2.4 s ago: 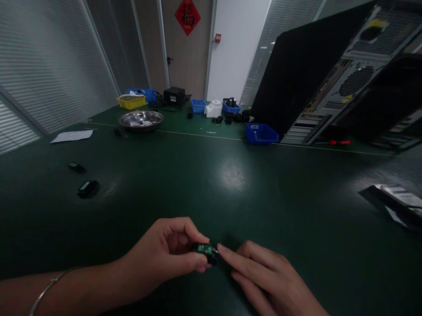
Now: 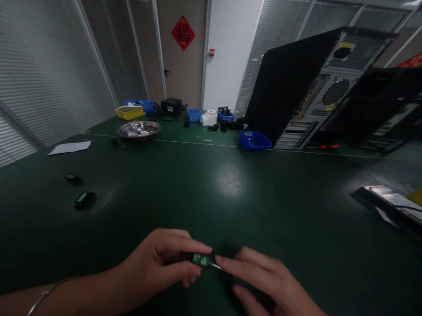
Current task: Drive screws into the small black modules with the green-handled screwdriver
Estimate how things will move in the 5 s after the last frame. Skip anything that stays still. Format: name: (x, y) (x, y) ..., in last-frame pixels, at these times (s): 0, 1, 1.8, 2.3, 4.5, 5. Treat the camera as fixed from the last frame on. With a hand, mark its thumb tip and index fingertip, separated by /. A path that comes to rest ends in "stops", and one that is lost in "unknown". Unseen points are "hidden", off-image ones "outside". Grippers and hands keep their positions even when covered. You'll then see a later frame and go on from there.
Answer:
green-handled screwdriver: (237, 279) (235, 276) (238, 277) (238, 277) (243, 281) (240, 288)
small black module with green board: (202, 260) (201, 258) (199, 255) (196, 255) (111, 178) (111, 172)
small black module with green board: (73, 179) (73, 179) (73, 179) (73, 179) hidden (198, 271)
left hand: (202, 275)/(215, 255) (205, 266)/(213, 254) (202, 260)/(210, 250) (201, 271)/(209, 254) (108, 189)/(108, 188) (197, 291)/(208, 266)
right hand: (240, 286)/(217, 259) (235, 283)/(210, 258) (237, 285)/(215, 259) (238, 281)/(216, 258) (241, 293)/(219, 264) (238, 297)/(212, 271)

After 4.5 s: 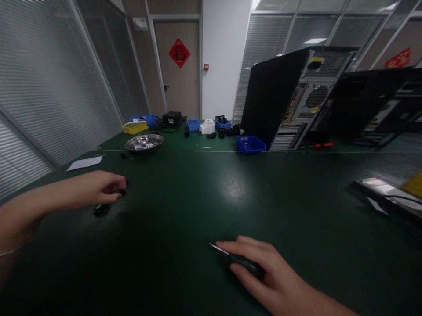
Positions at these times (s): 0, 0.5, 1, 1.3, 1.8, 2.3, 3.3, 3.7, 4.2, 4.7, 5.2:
green-handled screwdriver: (237, 260) (235, 266) (232, 264) (233, 267) (232, 268) (232, 265) (231, 263) (233, 254) (234, 257) (232, 272) (233, 270)
small black module with green board: hidden (201, 256) (195, 251) (195, 248) (196, 245) (196, 247) (197, 252) (196, 249) (192, 248) (195, 252) (196, 250)
left hand: (124, 194)/(123, 193) (202, 277)/(211, 255) (195, 272)/(204, 257) (193, 267)/(202, 259) (189, 261)/(204, 260) (188, 265)/(203, 259) (199, 285)/(200, 268) (186, 264)/(215, 264) (195, 278)/(204, 257) (201, 279)/(200, 263) (192, 272)/(194, 265)
right hand: (237, 270)/(217, 247) (234, 275)/(212, 254) (233, 268)/(214, 259) (230, 272)/(212, 261) (231, 274)/(213, 262) (232, 271)/(212, 258) (232, 265)/(214, 256) (236, 260)/(216, 245) (236, 264)/(217, 250) (231, 276)/(214, 264) (231, 276)/(213, 264)

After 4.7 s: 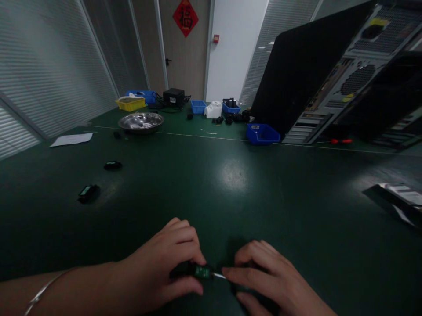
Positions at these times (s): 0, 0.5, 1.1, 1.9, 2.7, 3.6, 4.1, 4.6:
green-handled screwdriver: (243, 287) (244, 286) (244, 289) (246, 272) (253, 270) (244, 289) (242, 286) (239, 291)
left hand: (204, 293)/(204, 274) (194, 287)/(197, 278) (202, 290)/(196, 279) (201, 286)/(203, 278) (190, 269)/(212, 273) (196, 278)/(204, 271) (198, 276)/(201, 271) (195, 274)/(201, 273)
right hand: (241, 292)/(220, 275) (241, 292)/(219, 275) (240, 292)/(218, 275) (247, 278)/(226, 262) (255, 273)/(230, 260) (246, 289)/(224, 282) (241, 286)/(222, 274) (234, 294)/(219, 277)

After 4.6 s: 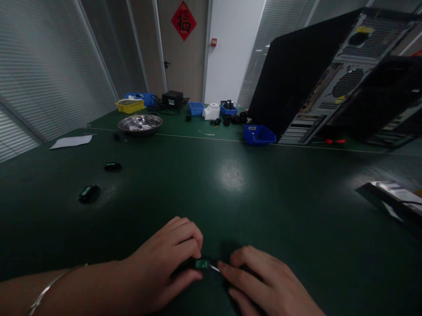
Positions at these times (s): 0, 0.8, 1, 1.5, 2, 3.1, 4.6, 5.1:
green-handled screwdriver: (235, 284) (245, 266) (247, 267) (246, 275) (239, 312) (244, 307) (250, 299) (248, 294)
small black module with green board: (202, 264) (203, 271) (201, 270) (201, 270) (201, 270) (206, 281) (86, 180) (86, 180)
small black module with green board: (89, 194) (89, 194) (89, 194) (89, 194) (89, 194) (89, 194) (89, 194) (170, 254)
left hand: (193, 269)/(199, 268) (204, 308)/(210, 263) outside/(208, 252) (179, 259)/(182, 263) (176, 262)/(187, 271) (177, 302)/(206, 306) (81, 173)/(85, 169) (165, 260)/(173, 246)
right hand: (231, 287)/(216, 272) (243, 271)/(221, 256) (243, 273)/(223, 256) (242, 284)/(220, 267) outside/(213, 309) outside/(217, 309) (245, 307)/(224, 293) (240, 302)/(222, 292)

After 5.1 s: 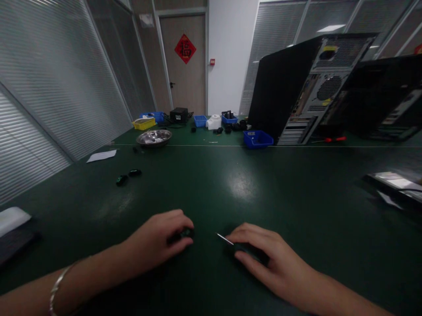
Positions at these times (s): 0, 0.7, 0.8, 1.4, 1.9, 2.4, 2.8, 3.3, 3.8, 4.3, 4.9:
green-handled screwdriver: (243, 249) (243, 249) (243, 250) (242, 252) (242, 252) (242, 253) (242, 252) (242, 252) (241, 251) (246, 249) (244, 239)
small black module with green board: (185, 234) (196, 245) (196, 245) (196, 245) (196, 245) (196, 245) (196, 245) (196, 245) (196, 245) (213, 242) (214, 233)
left hand: (182, 237)/(187, 228) (121, 179)/(125, 174) (121, 181)/(127, 176) (123, 179)/(121, 175) (122, 179)/(119, 175) (124, 180)/(121, 174) (123, 179)/(119, 174) (123, 181)/(121, 174) (181, 243)/(190, 218) (209, 250)/(217, 247) (213, 243)/(217, 237)
right hand: (238, 255)/(224, 248) (239, 255)/(224, 248) (239, 256)/(224, 249) (239, 259)/(224, 250) (238, 259)/(223, 251) (239, 260)/(224, 251) (239, 260)/(224, 253) (239, 259)/(224, 252) (238, 256)/(224, 252) (241, 258)/(226, 245) (241, 245)/(225, 238)

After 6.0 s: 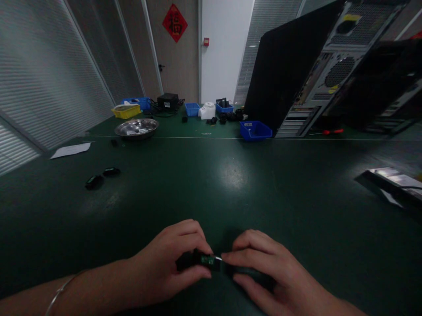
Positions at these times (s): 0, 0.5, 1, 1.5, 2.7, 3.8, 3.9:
green-handled screwdriver: (243, 270) (247, 259) (247, 257) (246, 263) (247, 257) (247, 264) (248, 262)
small black module with green board: (208, 261) (207, 265) (215, 260) (211, 255) (214, 269) (214, 254) (213, 252)
left hand: (207, 275)/(213, 263) (201, 253)/(212, 257) (197, 262)/(213, 258) (203, 262)/(212, 254) (214, 281)/(204, 270) (197, 258)/(205, 254) (196, 254)/(205, 250)
right hand: (239, 274)/(218, 265) (242, 265)/(224, 254) (241, 262)/(222, 251) (244, 270)/(223, 261) (243, 263)/(226, 253) (246, 268)/(225, 261) (246, 266)/(226, 260)

